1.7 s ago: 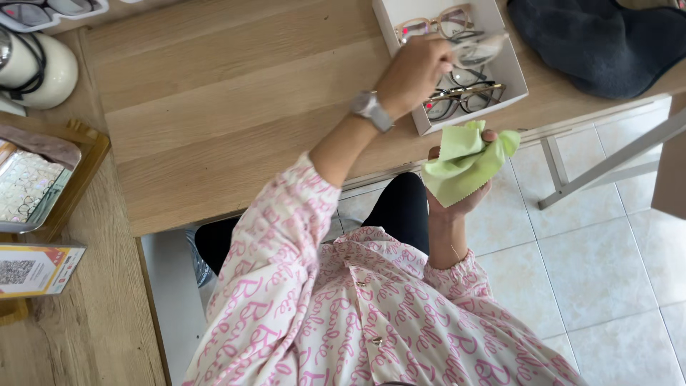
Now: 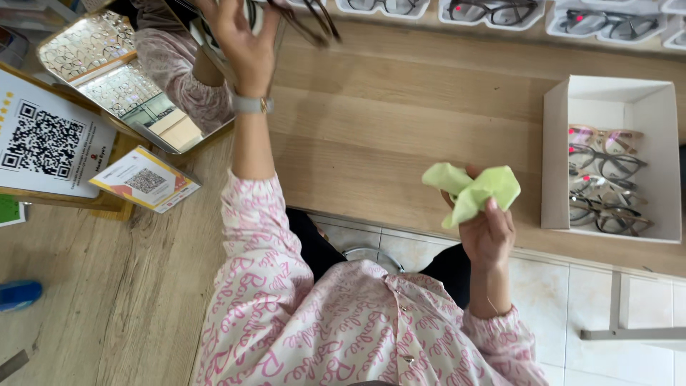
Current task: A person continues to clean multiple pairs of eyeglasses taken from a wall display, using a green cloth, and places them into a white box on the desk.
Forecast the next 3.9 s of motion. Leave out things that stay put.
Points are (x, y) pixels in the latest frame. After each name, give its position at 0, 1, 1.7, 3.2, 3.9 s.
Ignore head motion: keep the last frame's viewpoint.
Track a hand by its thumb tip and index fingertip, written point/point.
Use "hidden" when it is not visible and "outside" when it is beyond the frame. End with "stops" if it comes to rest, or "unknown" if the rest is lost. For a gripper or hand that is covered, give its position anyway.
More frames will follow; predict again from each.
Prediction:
green cleaning cloth: (474, 191) (466, 225) (431, 184) (450, 192) (535, 190)
dark tortoiseshell eyeglasses: hidden (416, 234) (436, 203) (412, 219) (373, 191)
right hand: (490, 207)/(484, 180) (473, 261)/(462, 230) (468, 197)/(434, 188) (455, 197)/(436, 179) (575, 208)/(558, 164)

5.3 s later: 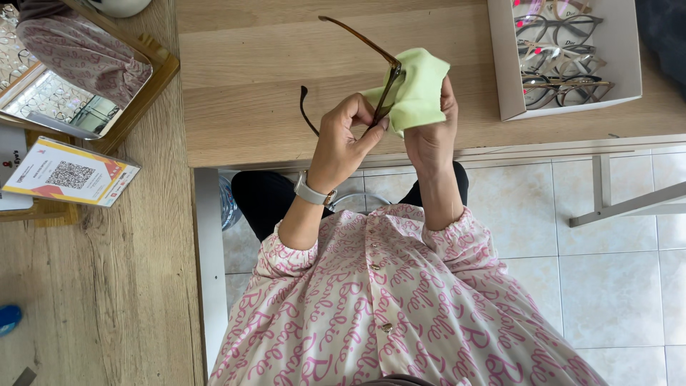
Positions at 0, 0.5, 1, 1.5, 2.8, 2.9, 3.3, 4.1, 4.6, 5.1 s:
green cleaning cloth: (414, 90) (415, 115) (418, 122) (415, 147) (372, 154) (381, 151) (387, 161) (405, 109) (432, 111) (378, 158)
dark tortoiseshell eyeglasses: (377, 116) (392, 132) (398, 135) (396, 137) (362, 111) (369, 114) (354, 115) (367, 131) (357, 120) (335, 106)
left hand: (386, 128)/(371, 132) (391, 144)/(391, 155) (395, 157)/(400, 165) (392, 159)/(401, 166) (357, 130)/(377, 124) (364, 135)/(383, 128) (350, 138)/(365, 137) (358, 150)/(368, 164) (352, 140)/(370, 145) (339, 126)/(347, 116)
right hand: (411, 106)/(426, 72) (409, 112)/(431, 107) (423, 122)/(443, 123) (409, 140)/(425, 101) (364, 157)/(393, 157) (372, 147)/(400, 151) (409, 151)/(402, 156) (367, 124)/(340, 123) (386, 143)/(373, 133) (340, 177)/(337, 163)

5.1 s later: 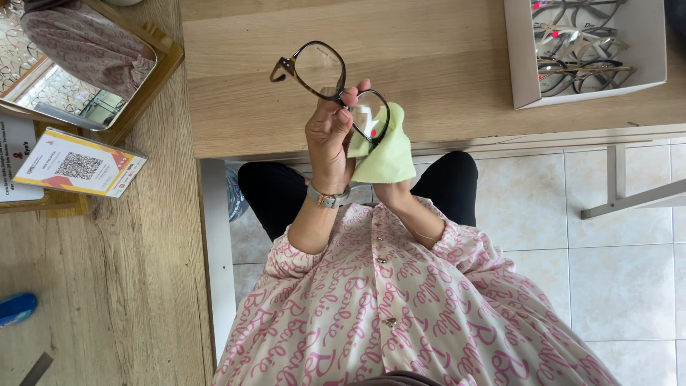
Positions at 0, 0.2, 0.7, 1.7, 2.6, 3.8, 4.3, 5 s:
green cleaning cloth: (386, 150) (376, 161) (399, 139) (455, 113) (541, 144) (453, 149) (456, 136) (447, 107)
dark tortoiseshell eyeglasses: (343, 96) (329, 100) (365, 104) (346, 142) outside outside stops
left hand: (346, 118)/(355, 108) (330, 112)/(342, 103) (364, 119)/(377, 104) (377, 150)/(373, 150) outside unknown
right hand: (347, 169)/(344, 156) (343, 166)/(344, 153) (379, 131)/(391, 96) (400, 140)/(397, 132) (568, 142)/(544, 137) (467, 144)/(471, 143) (473, 112)/(466, 108) (445, 81)/(451, 77)

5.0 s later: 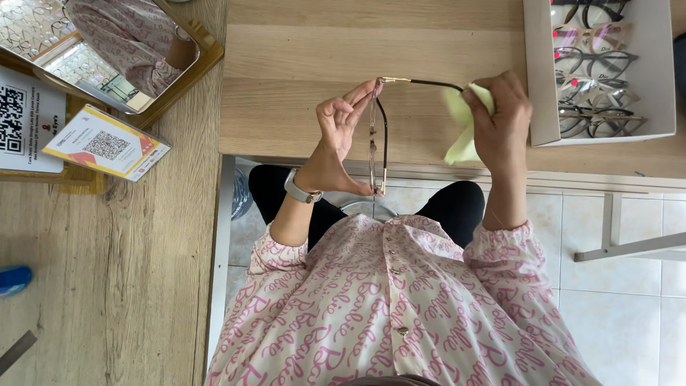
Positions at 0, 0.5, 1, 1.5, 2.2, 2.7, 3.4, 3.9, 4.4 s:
green cleaning cloth: (466, 123) (415, 148) (479, 106) (441, 108) (402, 167) (478, 125) (429, 120) (456, 115) (429, 139)
rose-gold eyeglasses with black temples: (375, 137) (371, 116) (438, 75) (420, 136) (386, 122) (373, 128) (395, 168) (410, 136) (411, 137)
left hand: (386, 206)/(353, 117) (396, 174)/(365, 109) (452, 120)/(484, 83) (422, 163)/(432, 158) (415, 179)/(400, 120) (377, 187)/(386, 140) (405, 173)/(409, 172) (408, 155)/(415, 157) (404, 166)/(405, 168)
right hand: (467, 98)/(473, 96) (429, 145)/(423, 136) (535, 122)/(494, 89) (430, 116)/(441, 110) (411, 178)/(414, 183) (490, 129)/(493, 115) (450, 113)/(434, 108) (462, 147)/(455, 128) (435, 144)/(447, 133)

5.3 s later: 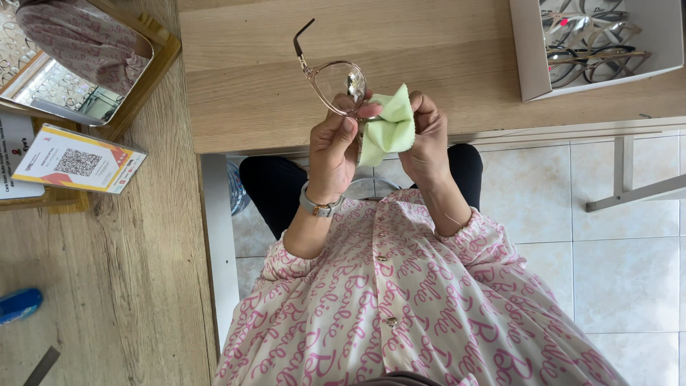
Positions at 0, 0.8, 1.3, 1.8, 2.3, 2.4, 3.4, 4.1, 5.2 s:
green cleaning cloth: (387, 127) (397, 122) (406, 99) (403, 91) (383, 105) (369, 100) (377, 140) (400, 130) (535, 113)
rose-gold eyeglasses with black temples: (355, 109) (355, 107) (362, 109) (391, 116) (387, 120) (379, 117) (340, 145) (382, 130) (597, 20)
left hand: (354, 125)/(376, 114) (355, 123)/(376, 114) (358, 128)/(380, 128) (379, 144)/(392, 147) (374, 140)/(380, 149) (372, 139)/(383, 148) (328, 157)/(345, 177) (374, 151)/(379, 163) unknown
right hand: (382, 133)/(405, 125) (392, 137)/(401, 118) (415, 108)/(416, 92) (404, 104)/(421, 75) (401, 117)/(386, 121) (400, 119)/(381, 126) (379, 152)/(375, 141) (410, 126)/(376, 127) (615, 137)/(565, 96)

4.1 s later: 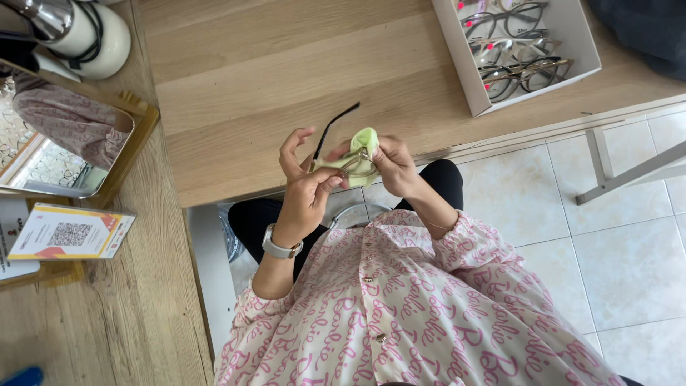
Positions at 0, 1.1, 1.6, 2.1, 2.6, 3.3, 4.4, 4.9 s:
green cleaning cloth: (357, 159) (482, 124) (457, 136) (452, 116) (367, 138) (352, 152) (447, 99) (318, 138)
rose-gold eyeglasses with black temples: (343, 161) (515, 40) stops
thin metal-framed eyeglasses: hidden hidden hidden hidden (341, 149) (336, 160) (315, 178) (330, 139)
right hand: (364, 154)/(336, 159) (556, 134)/(504, 107) (510, 131)/(469, 115) (509, 108)/(468, 89) (350, 156)/(358, 158) (363, 175)/(359, 164) (462, 99)/(460, 91) (341, 135)/(347, 156)

